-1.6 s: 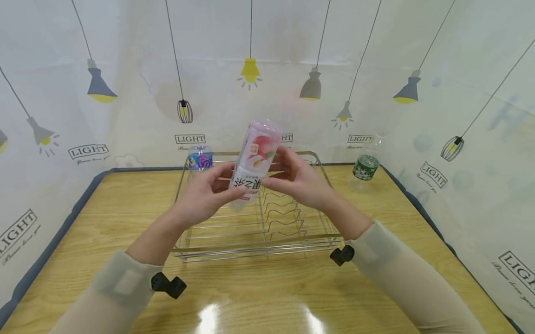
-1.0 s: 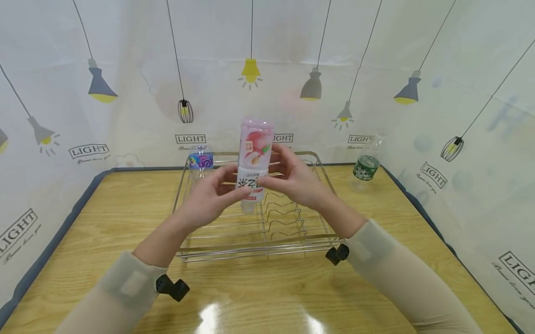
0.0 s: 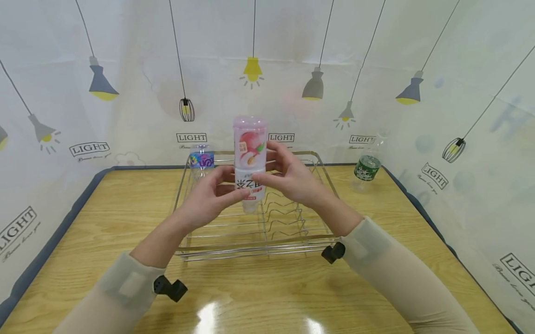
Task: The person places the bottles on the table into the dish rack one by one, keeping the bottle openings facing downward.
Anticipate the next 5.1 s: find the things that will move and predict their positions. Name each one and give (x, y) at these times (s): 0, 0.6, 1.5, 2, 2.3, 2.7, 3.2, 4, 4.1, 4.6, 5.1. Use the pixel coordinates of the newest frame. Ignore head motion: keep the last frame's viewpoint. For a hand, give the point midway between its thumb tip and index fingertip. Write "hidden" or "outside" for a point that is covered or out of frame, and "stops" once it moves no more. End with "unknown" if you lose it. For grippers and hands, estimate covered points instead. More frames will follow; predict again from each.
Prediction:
pink-label peach tea bottle: (250, 161) (251, 152) (251, 133) (237, 121) (232, 119) (229, 122) (230, 140) (226, 159) stops
left hand: (249, 179) (207, 189) (179, 223) stops
right hand: (256, 160) (258, 151) (256, 132) (245, 121) (239, 118) (235, 121) (236, 137) (232, 155) stops

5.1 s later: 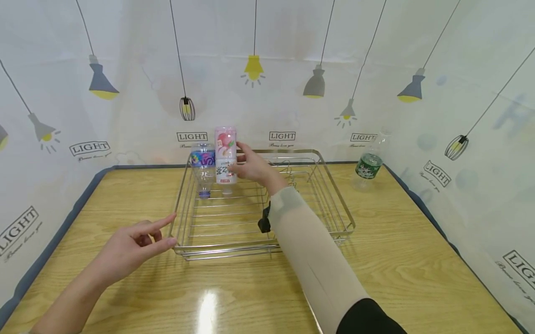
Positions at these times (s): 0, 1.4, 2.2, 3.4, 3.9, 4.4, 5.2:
right hand: (234, 155) (241, 143) (273, 120) (392, 141) (380, 152) (372, 155) (369, 157)

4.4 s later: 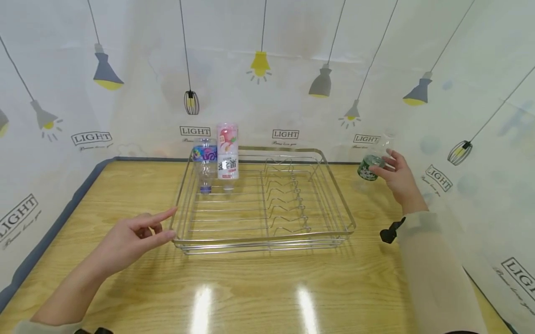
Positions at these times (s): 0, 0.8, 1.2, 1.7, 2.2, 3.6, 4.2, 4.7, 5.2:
clear water bottle with green label: (372, 163) (372, 163) (374, 159) (370, 141) (334, 150) (275, 182) (265, 177) (261, 175) (264, 179)
left hand: (181, 218) (181, 217) (180, 217) (180, 214) (193, 195) (264, 169) (246, 166) (238, 166) (224, 163)
right hand: (375, 157) (371, 159) (373, 152) (369, 133) (333, 142) (277, 178) (289, 180) (292, 183) (296, 183)

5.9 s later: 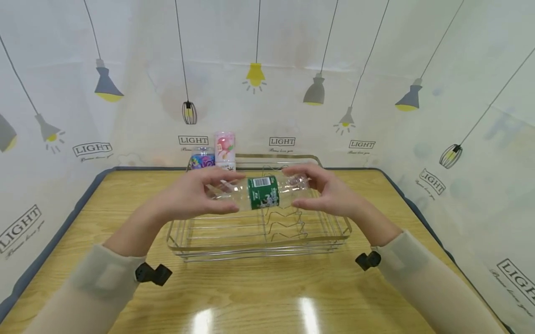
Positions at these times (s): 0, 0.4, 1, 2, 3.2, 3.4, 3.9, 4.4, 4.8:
clear water bottle with green label: (257, 193) (256, 189) (260, 170) (263, 169) (271, 149) (270, 145) (262, 133) (250, 121) (249, 124)
left hand: (243, 192) (245, 193) (251, 179) (260, 179) (199, 201) (189, 211) (186, 223) stops
right hand: (288, 186) (289, 170) (277, 170) (267, 166) (275, 148) (274, 144) (267, 132) (255, 121) (254, 124)

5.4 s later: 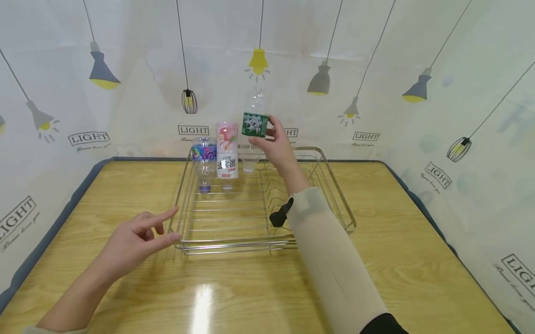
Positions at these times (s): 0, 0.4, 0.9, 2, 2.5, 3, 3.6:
clear water bottle with green label: (254, 130) (253, 137) (251, 146) stops
right hand: (259, 127) (257, 134) (258, 143) stops

